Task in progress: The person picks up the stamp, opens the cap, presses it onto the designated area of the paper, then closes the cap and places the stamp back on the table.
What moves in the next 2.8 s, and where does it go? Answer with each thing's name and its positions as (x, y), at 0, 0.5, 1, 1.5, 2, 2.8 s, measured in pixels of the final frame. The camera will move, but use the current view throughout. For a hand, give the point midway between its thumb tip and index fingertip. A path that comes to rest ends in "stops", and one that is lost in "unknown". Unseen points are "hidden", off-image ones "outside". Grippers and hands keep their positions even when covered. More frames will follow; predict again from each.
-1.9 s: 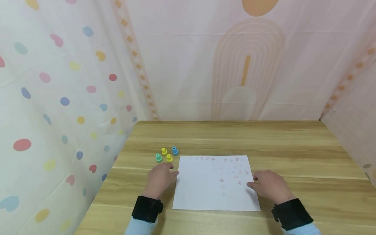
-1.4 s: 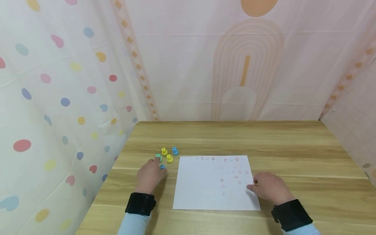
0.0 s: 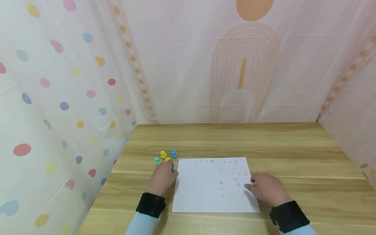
small blue stamp: (173, 169) (186, 169) (202, 170) (214, 170) (224, 171) (229, 173)
left hand: (167, 169) (179, 169) (194, 171) (205, 172) (215, 173) (222, 174)
right hand: (239, 185) (238, 183) (236, 182) (233, 178) (226, 172) (223, 169)

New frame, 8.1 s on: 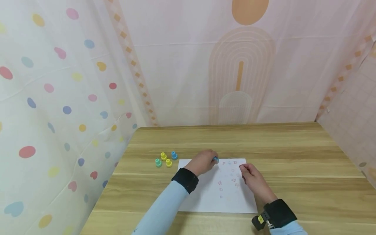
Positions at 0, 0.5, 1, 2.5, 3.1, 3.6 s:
small blue stamp: (216, 159) (220, 158) (228, 163) (234, 164) (232, 165) (227, 161)
left hand: (208, 161) (214, 158) (220, 163) (227, 165) (225, 166) (220, 162)

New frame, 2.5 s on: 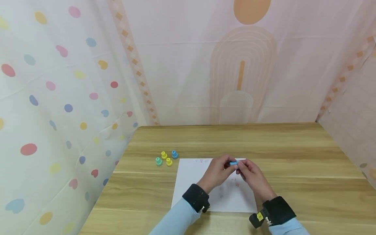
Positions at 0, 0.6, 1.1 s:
left hand: (227, 165) (225, 165) (220, 161)

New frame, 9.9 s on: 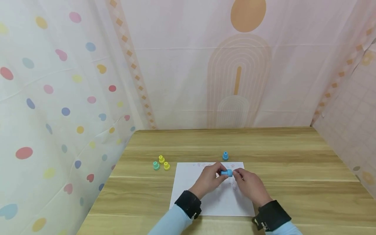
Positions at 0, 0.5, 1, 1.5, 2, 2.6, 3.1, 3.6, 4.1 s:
small blue stamp: (227, 173) (230, 174) (231, 174) (226, 167) (211, 157) (202, 162) (205, 165) stops
left hand: (219, 173) (222, 174) (223, 174) (218, 167) (203, 157) (195, 164) (197, 167) stops

